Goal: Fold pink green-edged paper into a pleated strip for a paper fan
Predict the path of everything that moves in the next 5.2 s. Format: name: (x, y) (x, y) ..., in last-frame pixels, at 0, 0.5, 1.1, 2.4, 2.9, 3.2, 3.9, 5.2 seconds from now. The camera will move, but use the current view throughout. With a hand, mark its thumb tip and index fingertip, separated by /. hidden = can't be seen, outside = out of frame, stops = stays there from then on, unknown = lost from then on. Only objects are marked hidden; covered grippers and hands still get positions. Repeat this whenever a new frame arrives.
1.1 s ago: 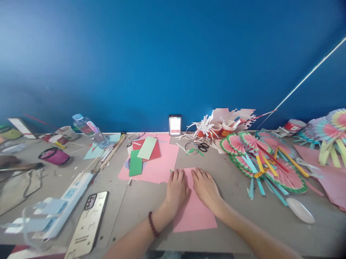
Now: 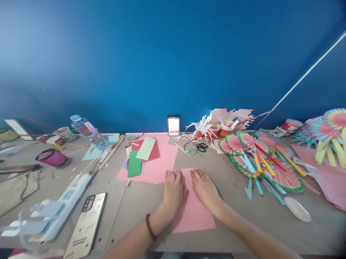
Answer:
pink paper with green edges: (191, 200) (190, 198) (190, 200) (184, 156) (184, 161) stops
left hand: (183, 185)/(183, 172) (173, 170)/(176, 171) (172, 171)/(176, 171) (174, 176)/(180, 174) (186, 180)/(188, 180) (187, 177)/(190, 179) (188, 176)/(191, 177) (189, 179)/(193, 178)
right hand: (197, 181)/(190, 172) (197, 169)/(192, 169) (198, 170)/(195, 170) (204, 174)/(199, 175) (199, 179)/(197, 181) (200, 177)/(198, 181) (199, 175)/(198, 177) (200, 176)/(200, 178)

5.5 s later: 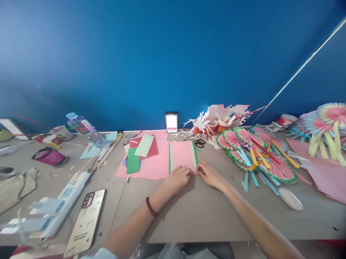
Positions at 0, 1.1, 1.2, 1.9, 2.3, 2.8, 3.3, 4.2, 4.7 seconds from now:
left hand: (190, 176)/(191, 177) (192, 179)/(194, 176) (193, 183)/(195, 175) (196, 190)/(196, 176) (192, 188)/(193, 178) (186, 184)/(189, 177) (182, 182)/(188, 177) (176, 170)/(178, 170) (176, 171)/(178, 170)
right hand: (198, 171)/(198, 173) (200, 171)/(199, 173) (200, 171)/(199, 173) (205, 186)/(193, 178) (204, 186)/(194, 177) (200, 183)/(191, 176) (197, 184)/(188, 176) (195, 185)/(187, 175) (195, 185)/(187, 174)

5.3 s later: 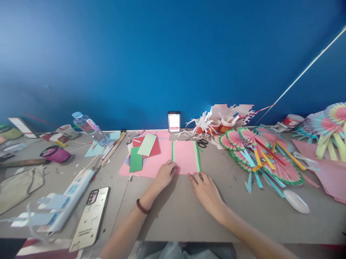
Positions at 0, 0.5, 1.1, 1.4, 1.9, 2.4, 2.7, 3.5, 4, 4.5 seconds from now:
pink paper with green edges: (186, 157) (186, 157) (186, 157) (186, 157) (185, 157) (186, 157) (185, 157) (181, 157) (178, 161) (178, 162)
left hand: (176, 169)/(178, 171) (176, 173)/(181, 172) (185, 192)/(184, 175) (182, 191)/(184, 174) (179, 190)/(182, 174) (173, 179)/(180, 175) (173, 172)/(175, 174) (176, 171)/(177, 169) (175, 169)/(172, 175) (174, 168)/(168, 176)
right hand: (197, 184)/(189, 174) (197, 184)/(189, 174) (197, 185)/(188, 174) (197, 185)/(188, 174) (197, 185)/(188, 174) (196, 181)/(188, 174) (195, 175)/(191, 174) (195, 172)/(194, 173) stops

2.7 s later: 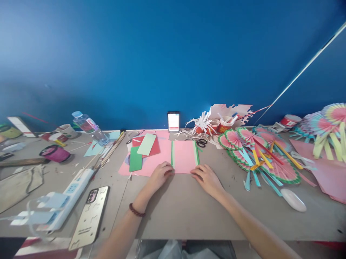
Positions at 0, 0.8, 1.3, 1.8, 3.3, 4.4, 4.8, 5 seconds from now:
pink paper with green edges: (184, 156) (181, 156) (178, 160) (178, 162) (177, 164) stops
left hand: (173, 171)/(175, 173) (175, 170)/(177, 168) (175, 168)/(172, 174) (174, 167)/(168, 174) (184, 177)/(184, 180) (180, 174)/(179, 179) (177, 171)/(177, 176) (175, 171)/(174, 176)
right hand: (194, 174)/(191, 173) (195, 171)/(193, 172) (195, 170)/(194, 173) (194, 171)/(193, 174) (188, 180)/(187, 179) (190, 177)/(189, 181) (191, 176)/(191, 179) (192, 176)/(192, 178)

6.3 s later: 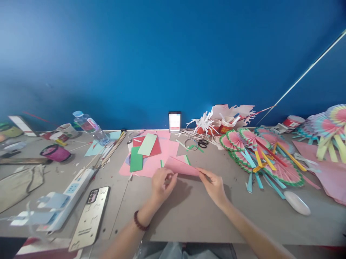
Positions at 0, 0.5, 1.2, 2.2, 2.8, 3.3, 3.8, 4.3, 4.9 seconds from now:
pink paper with green edges: (180, 165) (182, 158) (186, 162) (182, 140) (180, 154) stops
left hand: (175, 174)/(173, 175) (179, 176)/(179, 182) (172, 175)/(178, 171) (172, 158)/(177, 157) (184, 172)/(186, 172) (185, 166)/(187, 168) stops
right hand: (199, 173)/(194, 170) (189, 192)/(181, 183) (197, 173)/(187, 166) (202, 152)/(199, 154) (195, 170)/(193, 171) (196, 165)/(195, 167) stops

